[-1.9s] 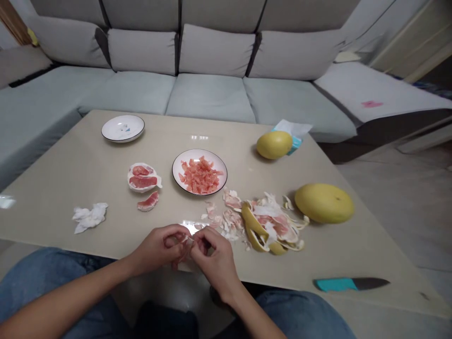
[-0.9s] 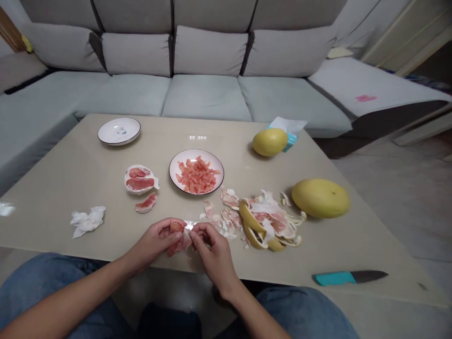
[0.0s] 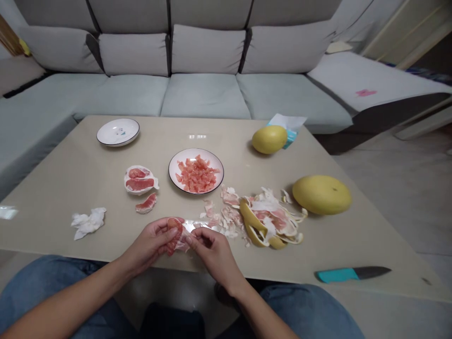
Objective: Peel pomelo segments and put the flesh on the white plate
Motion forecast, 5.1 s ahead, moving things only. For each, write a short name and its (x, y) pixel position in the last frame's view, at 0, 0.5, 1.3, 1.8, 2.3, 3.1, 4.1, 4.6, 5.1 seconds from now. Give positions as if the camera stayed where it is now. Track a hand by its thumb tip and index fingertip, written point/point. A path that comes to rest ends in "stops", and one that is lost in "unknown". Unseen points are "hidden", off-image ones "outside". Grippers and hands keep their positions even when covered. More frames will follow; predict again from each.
thin pomelo membrane: hidden (183, 235) (184, 236) (187, 236) (189, 236) (214, 224) hidden hidden hidden
left hand: (179, 228)/(184, 222) (175, 220)/(180, 214) (178, 228)/(180, 216) (180, 231)/(185, 222) (179, 233)/(185, 228) (174, 225)/(173, 217) (184, 245)/(188, 228) (181, 232)/(186, 236) (185, 244)/(184, 238)
right hand: (186, 236)/(188, 244) (187, 234)/(191, 241) (186, 237)/(189, 236) (194, 236)/(194, 237) (200, 234)/(197, 237) (221, 217)/(219, 215) (188, 239)/(186, 235) (193, 234)/(193, 231) (184, 240)/(186, 238)

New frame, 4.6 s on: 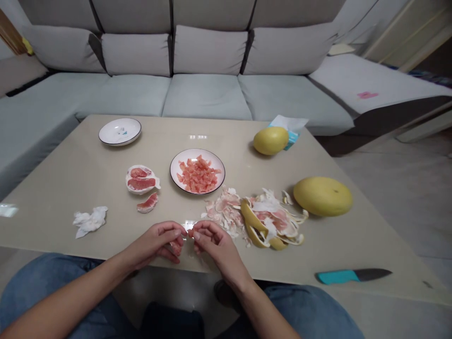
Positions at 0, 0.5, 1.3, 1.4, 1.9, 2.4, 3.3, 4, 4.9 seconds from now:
pink pomelo segment: (177, 242) (171, 238) (177, 245) (177, 246) (172, 239) (167, 232) (167, 236) (167, 239) (170, 241)
left hand: (183, 231)/(188, 235) (186, 244)/(185, 238) (185, 242)/(182, 243) (184, 242)/(181, 243) (177, 229)/(178, 234) (169, 220)/(172, 228) (181, 243)/(180, 240) (181, 243)/(182, 238) (179, 240)/(180, 238)
right hand: (195, 234)/(195, 231) (186, 239)/(188, 238) (190, 240)/(188, 243) (191, 240)/(188, 241) (207, 205)/(205, 205) (183, 229)/(179, 217) (180, 244)/(180, 238) (180, 244)/(178, 240) (184, 235)/(182, 237)

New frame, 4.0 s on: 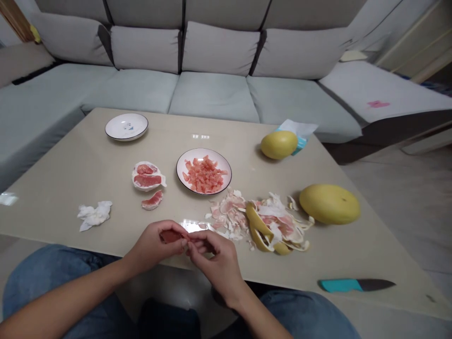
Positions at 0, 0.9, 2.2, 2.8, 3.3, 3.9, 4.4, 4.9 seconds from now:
pink pomelo segment: (174, 237) (177, 239) (182, 243) (177, 227) (173, 224) (182, 225) (191, 233) (188, 236)
left hand: (189, 242)/(189, 238) (186, 239)/(187, 237) (187, 235)/(189, 244) (180, 218)/(184, 218) (179, 219)/(182, 219) (186, 230)/(185, 223) (188, 237)/(189, 230) (187, 236)/(184, 223)
right hand: (188, 244)/(186, 239) (193, 235)/(189, 237) (194, 235)/(188, 234) (216, 194)/(213, 195) (225, 174)/(219, 170) (191, 233)/(190, 228) (197, 230)/(195, 232) (196, 238)/(192, 239)

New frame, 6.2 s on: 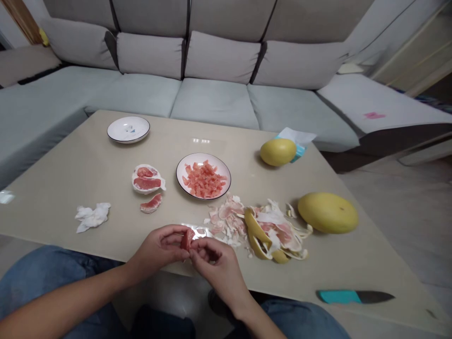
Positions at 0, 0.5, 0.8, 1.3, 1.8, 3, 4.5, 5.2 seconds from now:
pink pomelo segment: (187, 241) (187, 243) (185, 243) (184, 236) (183, 233) (183, 241) (178, 236) (183, 246)
left hand: (189, 256)/(190, 232) (189, 249)/(191, 232) (187, 244)/(189, 227) (189, 248)/(190, 229) (189, 245)/(188, 226) (187, 250)/(189, 228) (190, 248)/(191, 230) (191, 258)/(192, 253)
right hand: (191, 252)/(188, 251) (195, 255)/(193, 255) (196, 254)/(198, 253) (188, 247)/(190, 249) (184, 247)/(185, 255) (190, 252)/(188, 260) (195, 252)/(196, 260) (213, 235)/(211, 240)

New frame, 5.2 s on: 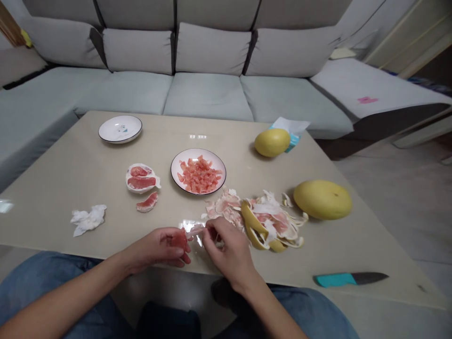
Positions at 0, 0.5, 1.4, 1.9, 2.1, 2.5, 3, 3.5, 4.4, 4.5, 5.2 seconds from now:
pink pomelo segment: (179, 243) (179, 242) (178, 247) (178, 240) (176, 235) (176, 240) (176, 246) (176, 247) (174, 242) (175, 242) (171, 232)
chunk of pomelo flesh: hidden hidden hidden hidden hidden hidden hidden hidden (195, 247) (195, 247) (210, 184)
left hand: (186, 254)/(188, 249) (186, 242)/(191, 238) (182, 240)/(187, 248) (181, 236)/(189, 229) (183, 240)/(187, 228) (187, 249)/(188, 241) (185, 256)/(186, 248) (184, 256)/(185, 250) (180, 245)/(182, 242) (179, 244)/(180, 241) (174, 228)/(177, 230)
right hand: (208, 230)/(207, 235) (199, 239)/(191, 233) (198, 236)/(195, 242) (211, 226)/(207, 216) (214, 224)/(210, 218) (189, 248)/(189, 240) (190, 257)/(187, 252) (188, 257)/(185, 251) (194, 243)/(192, 248) (195, 242)/(193, 247) (207, 185)/(205, 178)

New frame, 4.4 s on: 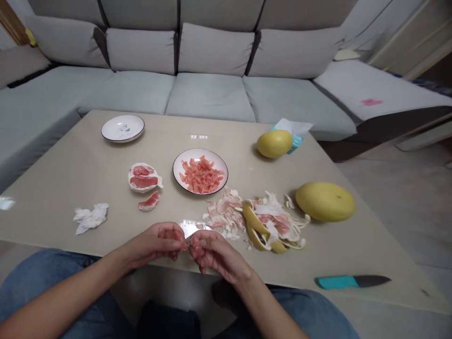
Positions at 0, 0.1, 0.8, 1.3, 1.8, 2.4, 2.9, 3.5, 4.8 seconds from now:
pink pomelo segment: (177, 241) (177, 241) (174, 231) (180, 237) (182, 236) (184, 239) (183, 236) (185, 241) (179, 238)
chunk of pomelo flesh: (197, 247) (197, 247) (213, 184) hidden hidden hidden hidden hidden hidden
left hand: (183, 245)/(184, 241) (182, 243)/(182, 240) (177, 227)/(179, 229) (181, 235)/(183, 231) (185, 241)/(185, 235) (182, 236)/(182, 234) (185, 238)/(184, 233) (187, 242)/(186, 239) (178, 228)/(183, 231)
right hand: (197, 242)/(194, 247) (198, 242)/(195, 247) (210, 185)/(207, 178) (190, 236)/(185, 236) (198, 240)/(192, 245) (199, 240)/(193, 243) (193, 240)/(188, 240) (198, 246)/(194, 251) (187, 248)/(185, 233)

